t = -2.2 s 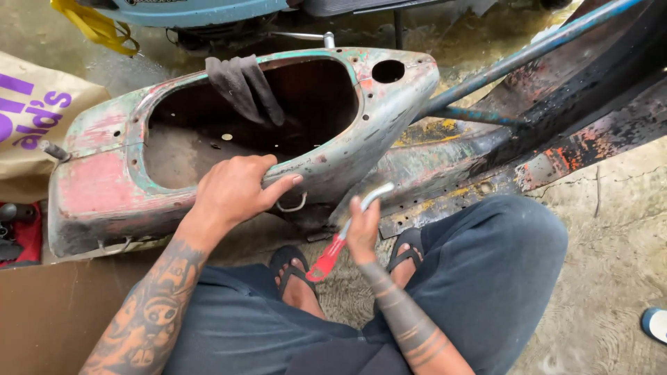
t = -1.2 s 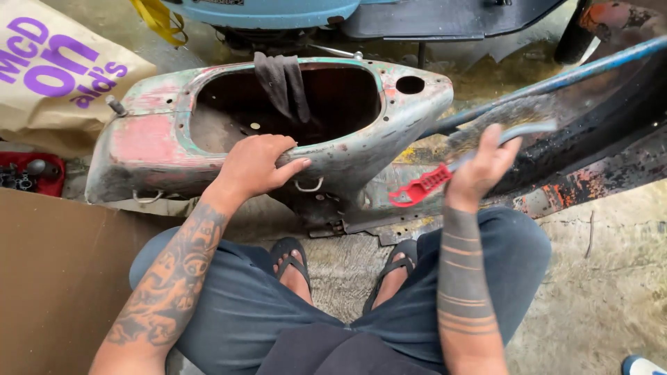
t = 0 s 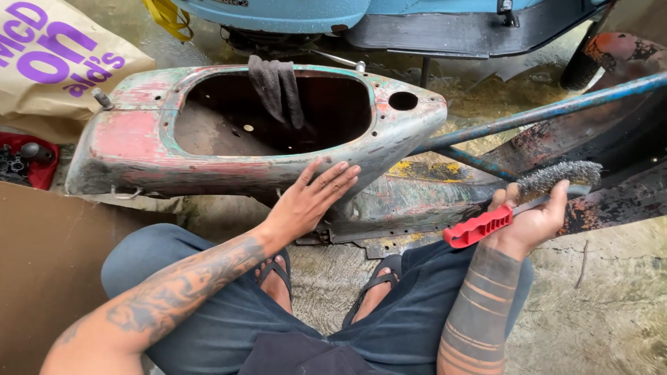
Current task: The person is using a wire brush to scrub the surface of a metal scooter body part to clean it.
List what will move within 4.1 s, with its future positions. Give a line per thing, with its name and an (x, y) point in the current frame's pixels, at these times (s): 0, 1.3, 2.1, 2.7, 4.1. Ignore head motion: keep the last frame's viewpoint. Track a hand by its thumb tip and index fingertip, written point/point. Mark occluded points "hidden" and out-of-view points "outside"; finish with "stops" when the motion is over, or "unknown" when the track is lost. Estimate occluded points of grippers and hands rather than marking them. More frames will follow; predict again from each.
wire brush with red handle: (526, 203) (514, 209) (473, 200) (415, 183) (381, 203)
left hand: (325, 199)/(357, 178) (339, 230)/(353, 212) (318, 157)/(308, 102) (309, 172)/(286, 167) (308, 173)/(285, 167)
right hand: (566, 187)/(553, 187) (544, 182)/(521, 187) (498, 177)/(492, 172) (432, 163)/(430, 168) (397, 180)/(417, 176)

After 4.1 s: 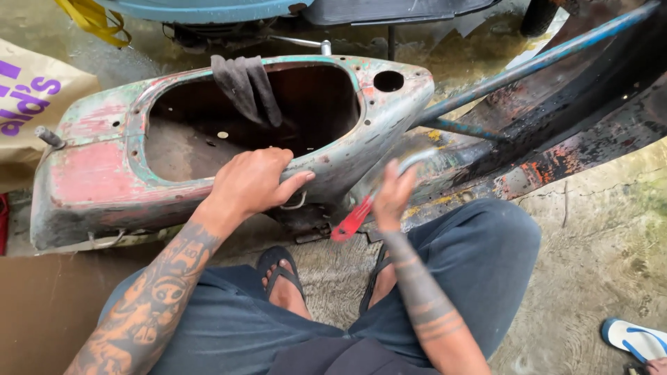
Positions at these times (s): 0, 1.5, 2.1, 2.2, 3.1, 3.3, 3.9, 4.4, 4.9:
wire brush with red handle: (379, 190) (398, 162) (533, 171) (561, 187) (526, 145) (489, 115) (427, 139) (451, 110) (420, 123)
left hand: (307, 178)/(280, 176) (304, 177)/(279, 171) (306, 174)/(269, 178) (307, 175)/(267, 179) (313, 174)/(280, 183) (313, 179)/(282, 185) (311, 181)/(282, 181) stops
right hand: (393, 164)/(410, 155) (413, 140)/(427, 133) (575, 147)/(579, 141) (615, 168)/(609, 158) (548, 141)/(564, 136) (493, 111)/(485, 99) (425, 121)/(431, 125) (447, 104)/(446, 101) (390, 120)/(392, 107)

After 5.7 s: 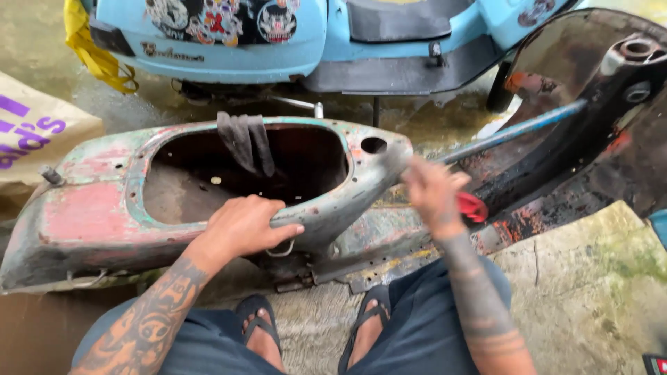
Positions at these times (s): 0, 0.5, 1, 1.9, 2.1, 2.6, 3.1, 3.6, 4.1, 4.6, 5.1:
wire brush with red handle: (429, 181) (420, 185) (405, 200) (396, 214) (409, 200) (388, 214) (384, 220) (400, 204) (406, 218) (386, 222) (374, 232)
right hand: (407, 174)/(406, 164) (400, 184)/(394, 175) (384, 193)/(386, 178) (371, 205)/(373, 196) (404, 187)/(404, 179) (373, 209)/(373, 203) (373, 215)/(378, 205) (393, 197)/(396, 191) (419, 198)/(417, 202) (397, 193)/(394, 197) (378, 212)/(384, 202)

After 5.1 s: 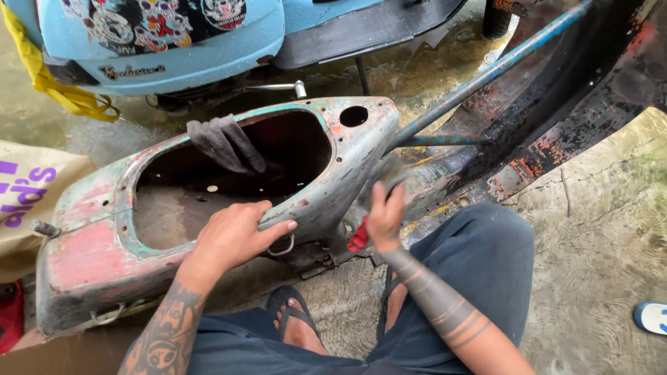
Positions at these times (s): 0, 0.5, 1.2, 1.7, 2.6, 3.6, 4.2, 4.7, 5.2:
wire brush with red handle: (376, 205) (392, 170) (382, 193) (384, 198) (385, 188) (359, 213) (364, 209) (368, 210) (377, 198)
left hand: (289, 227)/(262, 231) (287, 229)/(262, 232) (285, 230)/(262, 230) (277, 232)/(261, 227) stops
right hand: (376, 183)/(380, 172) (384, 158)/(387, 160) (375, 189)/(378, 193) (372, 192)/(374, 193) (380, 187)/(382, 184) (356, 213)/(353, 212) (359, 207)/(361, 205) (356, 208)/(362, 207) (366, 196)/(370, 191)

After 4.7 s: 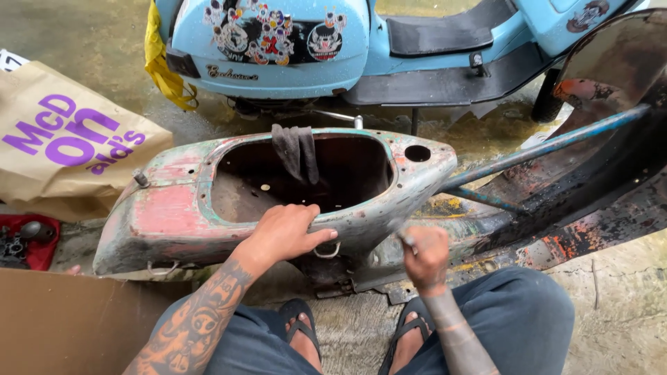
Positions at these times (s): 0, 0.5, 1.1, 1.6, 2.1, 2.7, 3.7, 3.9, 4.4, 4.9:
wire brush with red handle: (410, 239) (421, 230) (416, 228) (429, 219) (440, 211) (438, 211) (442, 208) (421, 219) (426, 220) (431, 216)
right hand: (399, 234)/(404, 235) (412, 225)/(415, 222) (408, 225)/(413, 223) (422, 216)/(426, 216) (435, 206)/(435, 207) (429, 206)/(432, 208) (435, 205)/(438, 211) (407, 216)/(408, 221) (411, 215)/(418, 221) (420, 211)/(423, 218)

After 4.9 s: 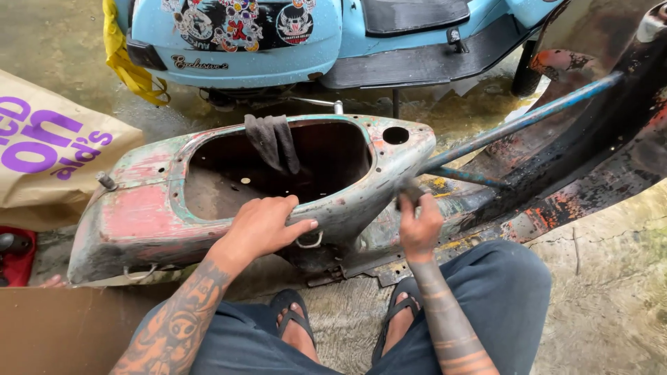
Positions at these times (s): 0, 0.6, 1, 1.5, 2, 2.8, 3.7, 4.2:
wire brush with red handle: (413, 200) (411, 205) (411, 204) (416, 197) (421, 189) (432, 164) (435, 158) (432, 170)
right hand: (402, 195)/(406, 202) (402, 189)/(403, 197) (400, 184)/(405, 196) (405, 177)/(408, 188) (403, 165)/(410, 176) (416, 137)/(427, 149) (426, 127)/(432, 138) (417, 140)/(424, 151)

